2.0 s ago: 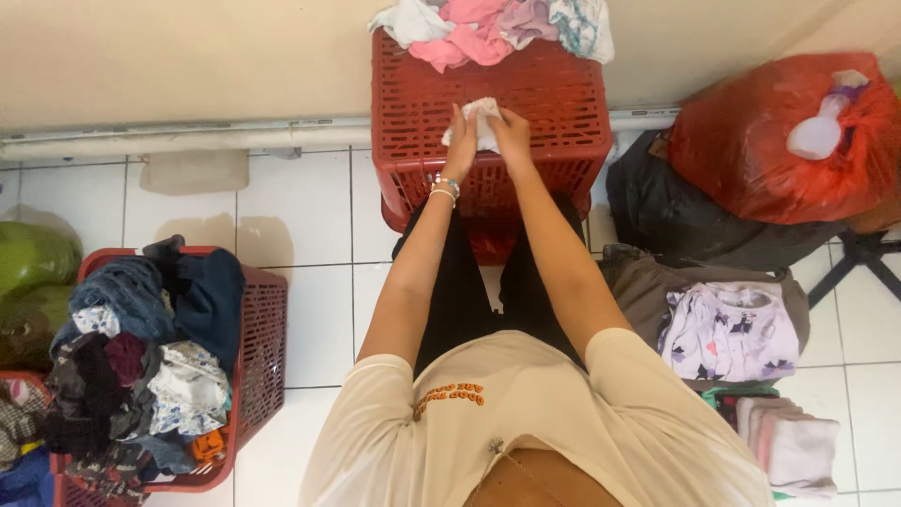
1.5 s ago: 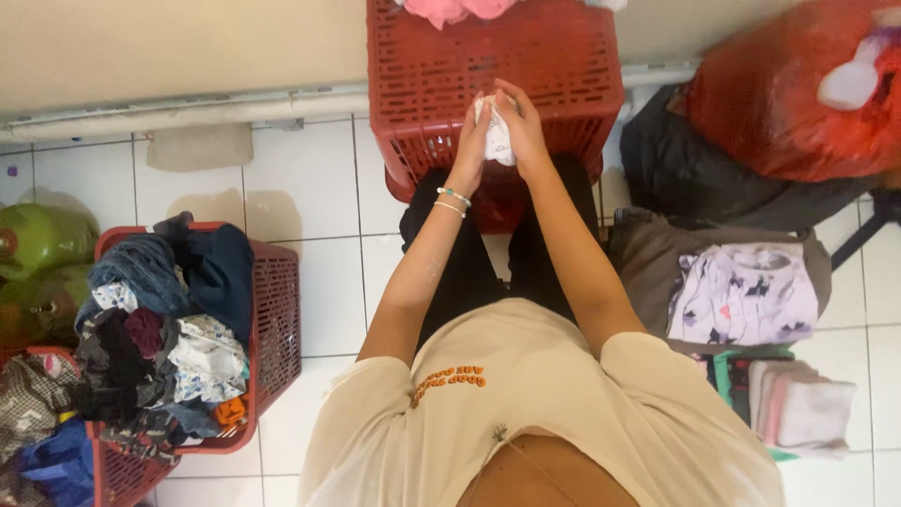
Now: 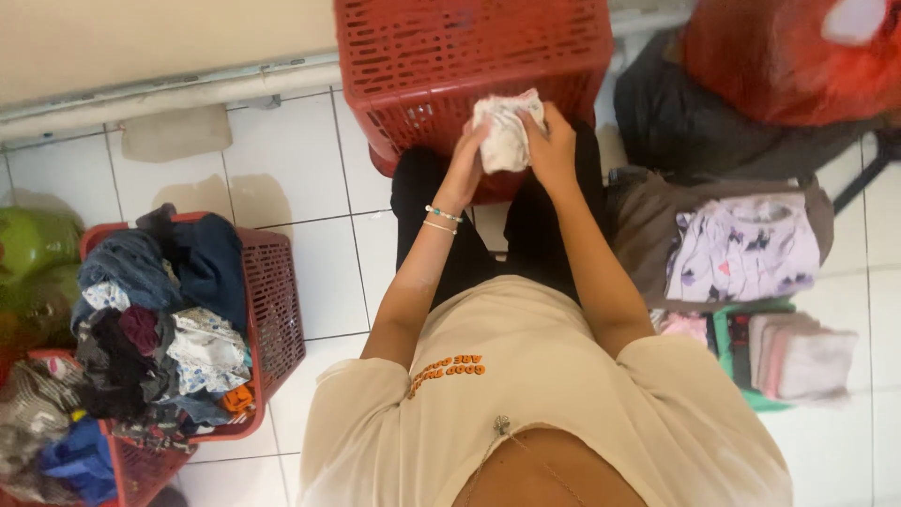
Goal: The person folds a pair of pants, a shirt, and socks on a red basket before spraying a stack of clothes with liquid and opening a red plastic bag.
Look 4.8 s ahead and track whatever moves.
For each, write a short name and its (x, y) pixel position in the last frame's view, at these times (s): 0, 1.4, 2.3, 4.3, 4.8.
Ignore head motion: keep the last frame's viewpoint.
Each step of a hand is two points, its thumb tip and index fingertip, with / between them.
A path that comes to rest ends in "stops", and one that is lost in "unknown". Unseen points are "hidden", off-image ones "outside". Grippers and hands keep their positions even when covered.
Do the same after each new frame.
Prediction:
small white patterned underwear: (505, 130) (713, 359) (693, 349) stops
pink pants: (394, 0) (394, 0) hidden (524, 77) (577, 83)
left hand: (483, 125)/(494, 112) (632, 221)/(636, 224) (542, 124)/(546, 121) unknown
right hand: (521, 113)/(530, 115) (721, 374)/(714, 377) (669, 322)/(694, 314) (601, 6)/outside (688, 13)/outside

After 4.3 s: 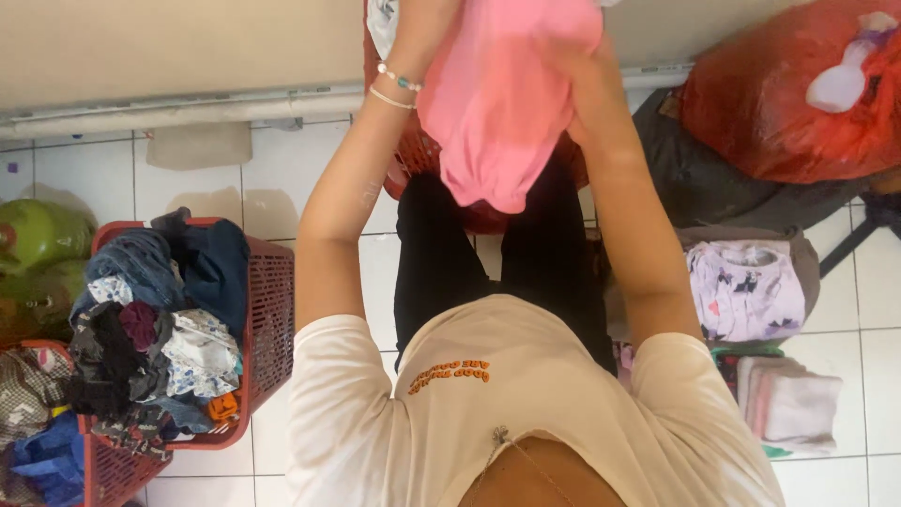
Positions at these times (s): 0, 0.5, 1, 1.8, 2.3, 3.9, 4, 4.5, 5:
pink pants: (504, 99) (547, 103) (487, 193) (498, 160) (508, 198) (456, 32) (525, 27) (500, 155) (494, 156)
right hand: (575, 38)/(566, 19) (645, 42)/(612, 12) (494, 201)/(501, 132) (587, 136)/(569, 129) (579, 185)/(609, 169) (730, 7)/outside (688, 80)/(681, 63) (558, 273)/(554, 259) (557, 148)/(552, 146)

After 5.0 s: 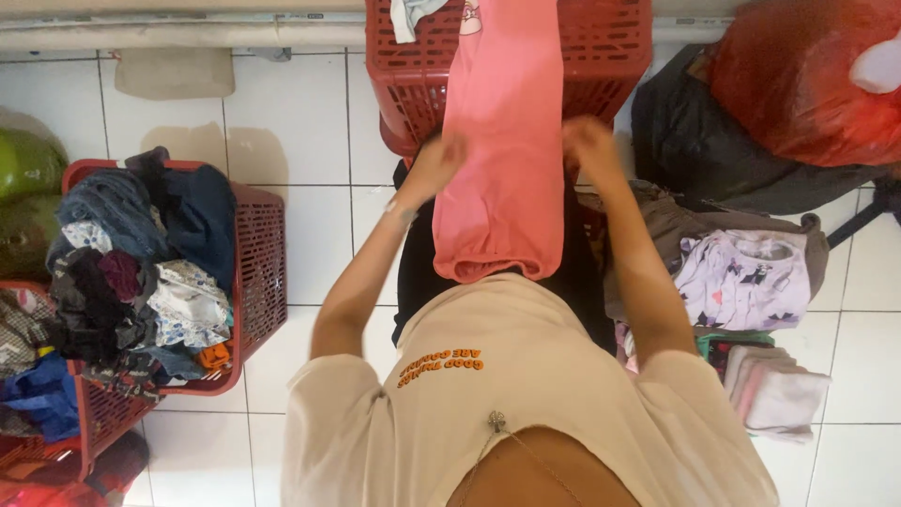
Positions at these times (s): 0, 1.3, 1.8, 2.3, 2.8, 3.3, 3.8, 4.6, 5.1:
pink pants: (504, 148) (528, 113) (534, 116) (546, 149) (540, 191) (535, 112) (526, 140) (531, 141) (541, 123)
left hand: (466, 152)/(469, 139) (438, 185)/(460, 174) (393, 96)/(379, 75) (444, 146)/(420, 100) (446, 185)/(461, 155) (414, 8)/outside (464, 105)/(415, 70) (448, 72)/(410, 53) (539, 77)/(531, 55)
right hand: (568, 142)/(563, 140) (632, 93)/(629, 80) (672, 98)/(735, 68) (667, 101)/(731, 58) (708, 219)/(706, 151) (678, 19)/outside (676, 126)/(682, 90) (664, 94)/(685, 83) (558, 76)/(577, 61)

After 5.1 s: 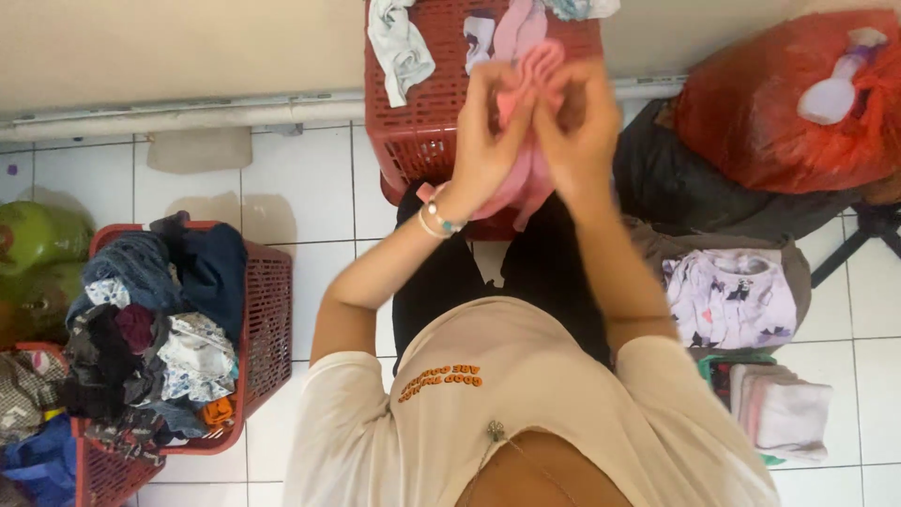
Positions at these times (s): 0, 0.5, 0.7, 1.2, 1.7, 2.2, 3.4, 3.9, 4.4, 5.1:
pink pants: (528, 141) (517, 167) (505, 191) (503, 200) (549, 166) (550, 169) (542, 123) (525, 106) (558, 12) (484, 171)
left hand: (524, 98)/(515, 79) (500, 162)/(506, 133) (501, 191)/(502, 143) (517, 176)/(500, 122) (492, 189)/(493, 194) (483, 187)/(490, 170) (427, 146)/(416, 148) (430, 105)/(417, 72) (390, 11)/(380, 4) (447, 189)/(441, 185)
right hand: (542, 97)/(559, 83) (525, 167)/(544, 135) (529, 201)/(538, 169) (505, 186)/(524, 133) (556, 137)/(583, 103) (566, 138)/(593, 102) (638, 59)/(663, 27) (694, 37)/(721, 16) (786, 18)/(804, 2) (540, 309)/(539, 284)

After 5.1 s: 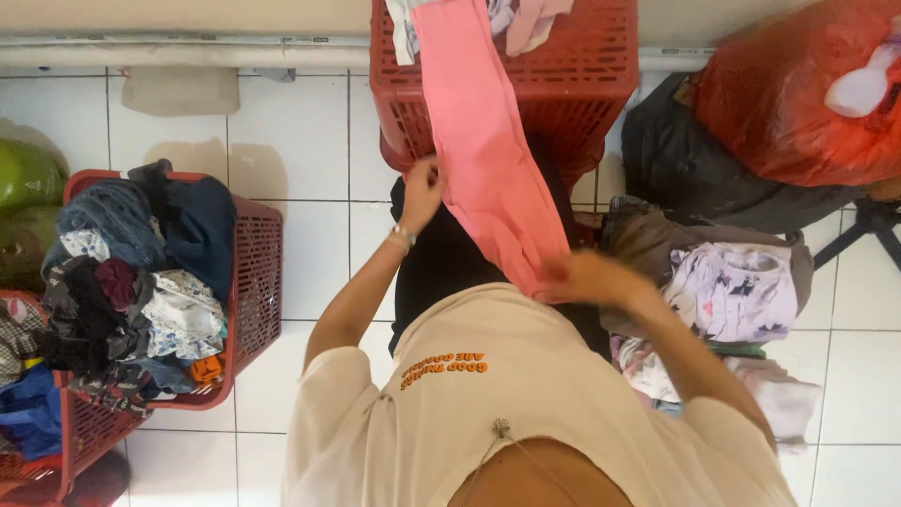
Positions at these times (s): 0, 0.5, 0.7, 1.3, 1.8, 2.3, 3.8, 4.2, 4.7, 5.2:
pink pants: (486, 155) (484, 148) (482, 142) (487, 142) (480, 133) (501, 113) (493, 70) (486, 12) outside (549, 117)
left hand: (446, 173)/(440, 168) (445, 135)/(431, 129) (442, 132)/(432, 126) (442, 133)/(433, 130) (448, 130)/(424, 109) (439, 52)/(410, 1) (448, 161)/(454, 143) (448, 11)/outside (433, 171)/(433, 163) (466, 158)/(476, 134)
right hand: (542, 300)/(541, 274) (499, 85)/(498, 82) (489, 59)/(493, 59) (493, 19)/(497, 22) (506, 115)/(525, 111) (535, 61)/(530, 54) (523, 156)/(537, 149) (513, 54)/(511, 14) (495, 40)/(458, 16) (603, 115)/(572, 107)

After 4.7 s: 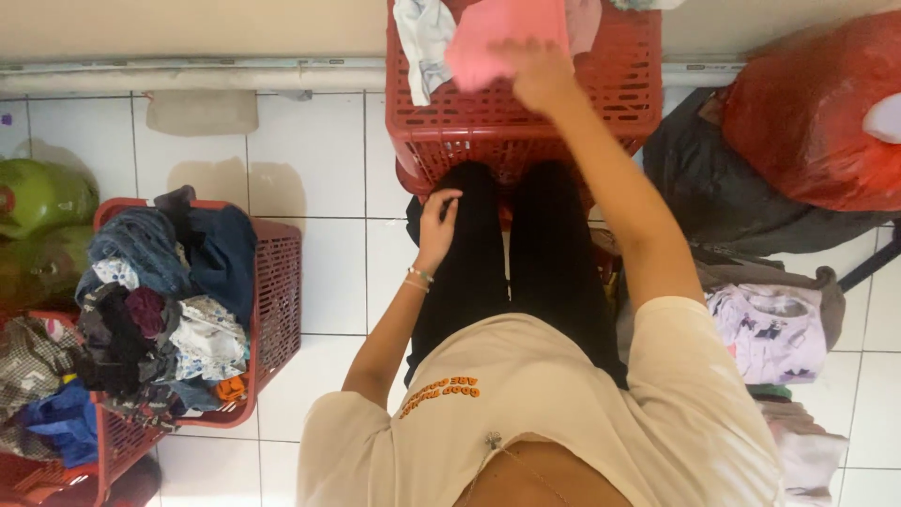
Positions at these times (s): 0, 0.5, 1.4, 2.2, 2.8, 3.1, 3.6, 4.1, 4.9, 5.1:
pink pants: (507, 38) (576, 191) (884, 426) (824, 368) (832, 386) stops
pale pink and cream underwear: (583, 24) (583, 24) (583, 24) (626, 119) (641, 186) (675, 312) (655, 298) (730, 300) (683, 349) (701, 358)
left hand: (454, 202)/(455, 193) (488, 201)/(500, 173) (822, 358)/(844, 314) (596, 134)/(598, 118) (582, 140)/(584, 116) (593, 204)/(608, 178) (537, 187)/(543, 178) (595, 259)/(594, 233) (584, 276)/(589, 248) (573, 260)/(582, 239)
right hand: (524, 71)/(487, 47) (632, 170)/(600, 154) (857, 434)/(840, 401) (791, 341)/(832, 354) (693, 239)/(694, 228) (600, 232)/(598, 218) (629, 233)/(627, 216) (636, 265)/(623, 207) (610, 252)/(604, 259) (611, 284)/(617, 261)

